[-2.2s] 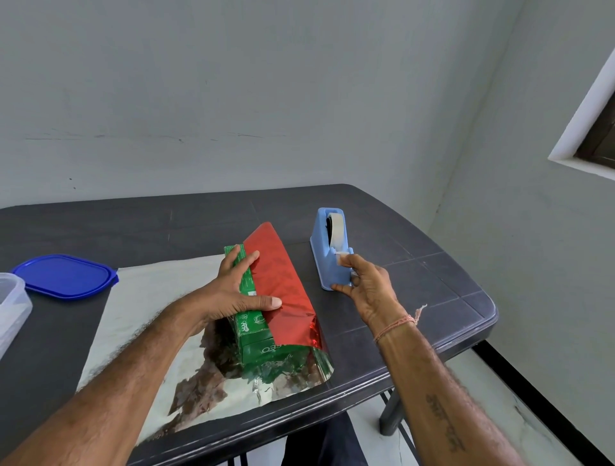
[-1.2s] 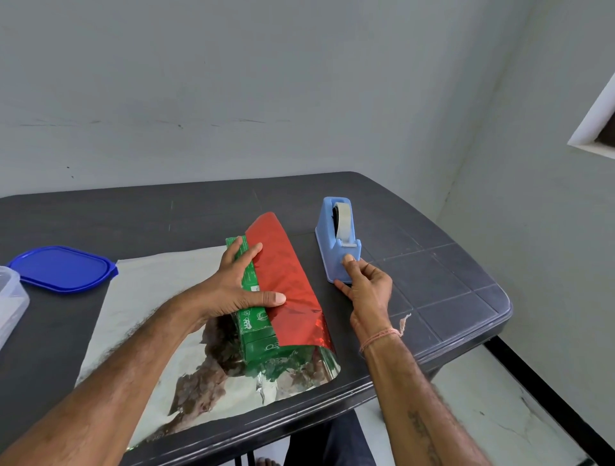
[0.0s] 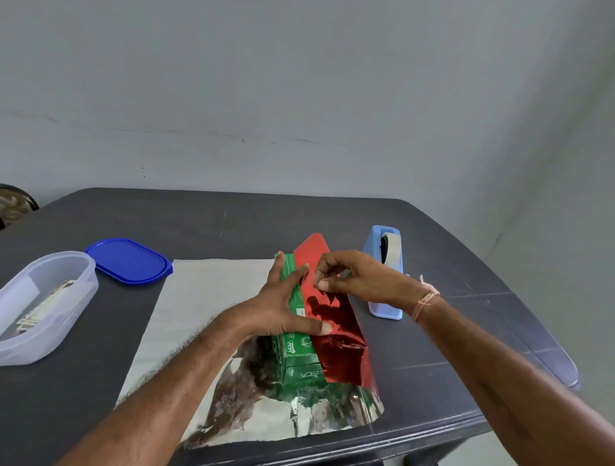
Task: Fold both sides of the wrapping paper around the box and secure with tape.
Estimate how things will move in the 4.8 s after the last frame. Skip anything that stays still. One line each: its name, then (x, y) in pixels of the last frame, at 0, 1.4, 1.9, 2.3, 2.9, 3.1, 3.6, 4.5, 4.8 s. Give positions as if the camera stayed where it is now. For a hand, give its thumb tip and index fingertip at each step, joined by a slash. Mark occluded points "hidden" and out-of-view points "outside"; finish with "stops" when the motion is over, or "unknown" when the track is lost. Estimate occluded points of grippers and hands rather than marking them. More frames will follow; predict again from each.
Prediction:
red and silver wrapping paper: (332, 317) (336, 334) (338, 335) (337, 336) (337, 337) (338, 336) (337, 334) (326, 308) (326, 306)
green cardboard box: (296, 338) (296, 340) (295, 340) (295, 340) (294, 340) (294, 340) (294, 339) (293, 312) (294, 311)
piece of clear tape: (318, 283) (307, 294) (305, 292) (302, 289) (301, 288) (301, 284) stops
left hand: (329, 330)/(306, 263) (329, 331)/(307, 264) (328, 332)/(305, 263) (329, 333)/(305, 263) (329, 333)/(295, 262) (328, 330)/(293, 261) (329, 330)/(287, 260) stops
right hand: (319, 282)/(320, 280) (307, 297)/(308, 290) (307, 297)/(305, 284) (305, 288)/(304, 283) (302, 290)/(302, 282) (301, 289)/(298, 273) (298, 278)/(301, 265) (387, 245)/(392, 242) (395, 267)/(401, 280)

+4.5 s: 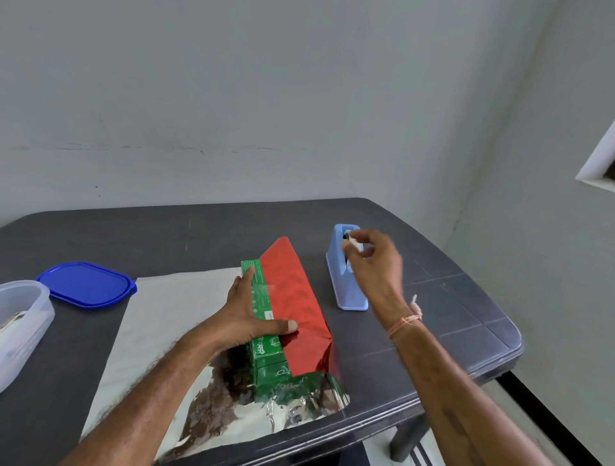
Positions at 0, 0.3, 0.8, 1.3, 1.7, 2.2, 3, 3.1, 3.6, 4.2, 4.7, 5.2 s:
piece of clear tape: hidden hidden hidden (357, 275) (360, 278) (359, 295) (265, 258) (264, 258) (260, 258) stops
right hand: (345, 242)/(350, 238) (356, 262)/(363, 273) (356, 262)/(361, 268) (360, 276)/(362, 280) (358, 280)/(359, 292) (355, 296)/(356, 310) (271, 262)/(271, 258) (269, 261)/(269, 258) (267, 261)/(268, 259) (268, 256)/(268, 257) (266, 263)/(271, 250) (258, 259)/(271, 252)

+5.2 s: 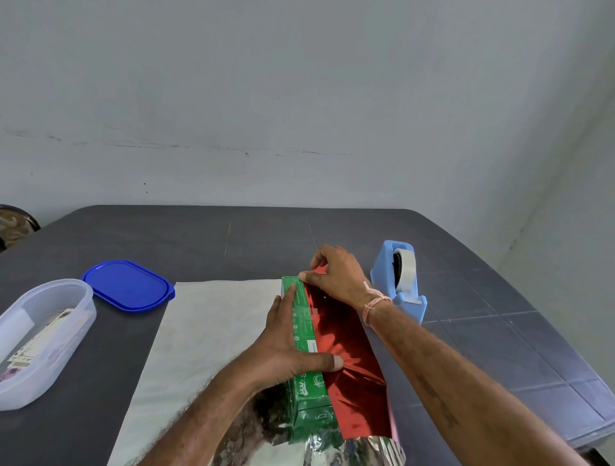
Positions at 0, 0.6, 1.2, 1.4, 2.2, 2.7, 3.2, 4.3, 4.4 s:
green cardboard box: (305, 341) (305, 341) (303, 341) (305, 340) (304, 338) (304, 339) (305, 339) (306, 352) (307, 355)
piece of clear tape: hidden hidden hidden hidden hidden (409, 306) (412, 304) (348, 349) (348, 351)
left hand: (345, 364)/(292, 282) (345, 364)/(297, 282) (345, 364)/(292, 282) (344, 361)/(294, 283) (347, 369)/(294, 282) (348, 367)/(294, 282) (344, 359)/(296, 280) (345, 370)/(325, 318) (345, 385)/(324, 317)
right hand: (300, 275)/(314, 268) (296, 266)/(307, 265) (346, 265)/(348, 257) (406, 272)/(416, 268) (409, 290)/(411, 294) (412, 302)/(412, 308) (409, 306)/(406, 318) (356, 350)/(351, 348) (355, 352)/(350, 349)

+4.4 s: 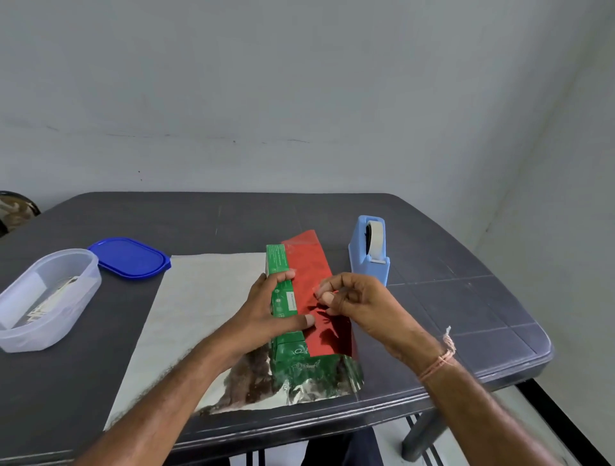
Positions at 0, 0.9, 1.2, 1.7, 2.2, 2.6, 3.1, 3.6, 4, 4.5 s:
red and silver wrapping paper: (307, 288) (319, 333) (321, 334) (321, 336) (321, 336) (318, 323) (317, 325) (320, 333) (321, 332) (320, 322)
piece of clear tape: (318, 296) (301, 316) (297, 313) (296, 313) (296, 310) (299, 309) (298, 310) (296, 313) (291, 311) hidden
left hand: (314, 320)/(299, 272) (311, 335)/(294, 271) (310, 334)/(293, 271) (312, 336)/(293, 271) (311, 336)/(295, 271) (312, 334)/(298, 273) (311, 336)/(295, 271) (311, 333)/(294, 271) (310, 333)/(293, 270) (310, 335)/(284, 268)
right hand: (324, 297)/(320, 295) (305, 316)/(302, 312) (299, 317)/(294, 309) (296, 317)/(291, 307) (299, 309)/(289, 302) (305, 300)/(290, 275) (299, 303)/(292, 277) (291, 311)/(290, 278) (276, 308)/(294, 272) (285, 299)/(296, 267)

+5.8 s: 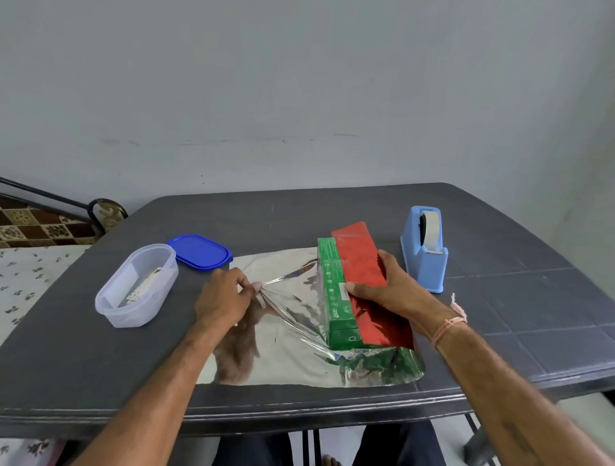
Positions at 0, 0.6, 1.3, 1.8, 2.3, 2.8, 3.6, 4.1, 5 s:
red and silver wrapping paper: (298, 317) (289, 319) (304, 299) (349, 306) (356, 304) (355, 306) (353, 308) (351, 307) (352, 302)
left hand: (259, 282)/(249, 291) (250, 276)/(255, 277) (316, 241)/(306, 210) (384, 255)/(349, 217) (375, 213)/(358, 220) (359, 269)/(336, 238) (351, 225)/(334, 220) (359, 225)/(345, 231) (352, 212)/(346, 227)
right hand: (344, 285)/(370, 252) (345, 285)/(371, 251) (343, 284)/(371, 248) (394, 248)/(378, 260) (371, 250)/(384, 267) (371, 260)/(383, 276) (368, 260)/(381, 279) (368, 259)/(381, 280) (367, 259)/(372, 278)

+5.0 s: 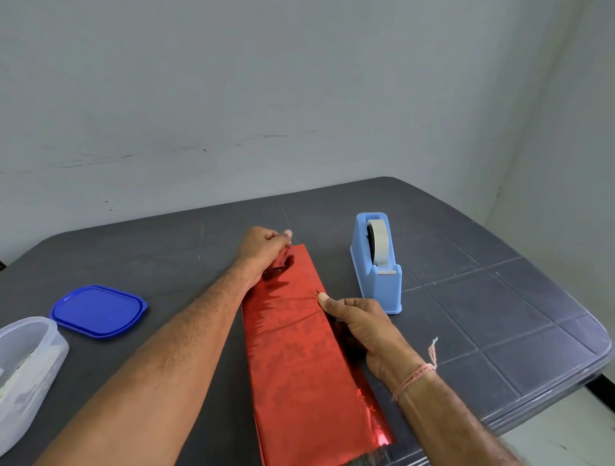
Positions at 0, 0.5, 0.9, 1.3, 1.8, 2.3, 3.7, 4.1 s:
red and silver wrapping paper: (303, 346) (298, 360) (298, 361) (302, 360) (300, 359) (272, 359) (289, 326) (294, 326)
left hand: (292, 231)/(287, 250) (292, 303)/(252, 274) (294, 306)/(261, 278) (299, 311)/(278, 279) (296, 309)/(273, 274) (251, 306)/(236, 275) (266, 297)/(252, 268) (271, 291)/(263, 265)
right hand: (312, 296)/(322, 316) (311, 298)/(320, 316) (309, 300)/(315, 314) (311, 301)/(314, 314) (305, 299)/(313, 310) (262, 283)/(279, 297) (274, 275)/(282, 254) (268, 263)/(273, 255)

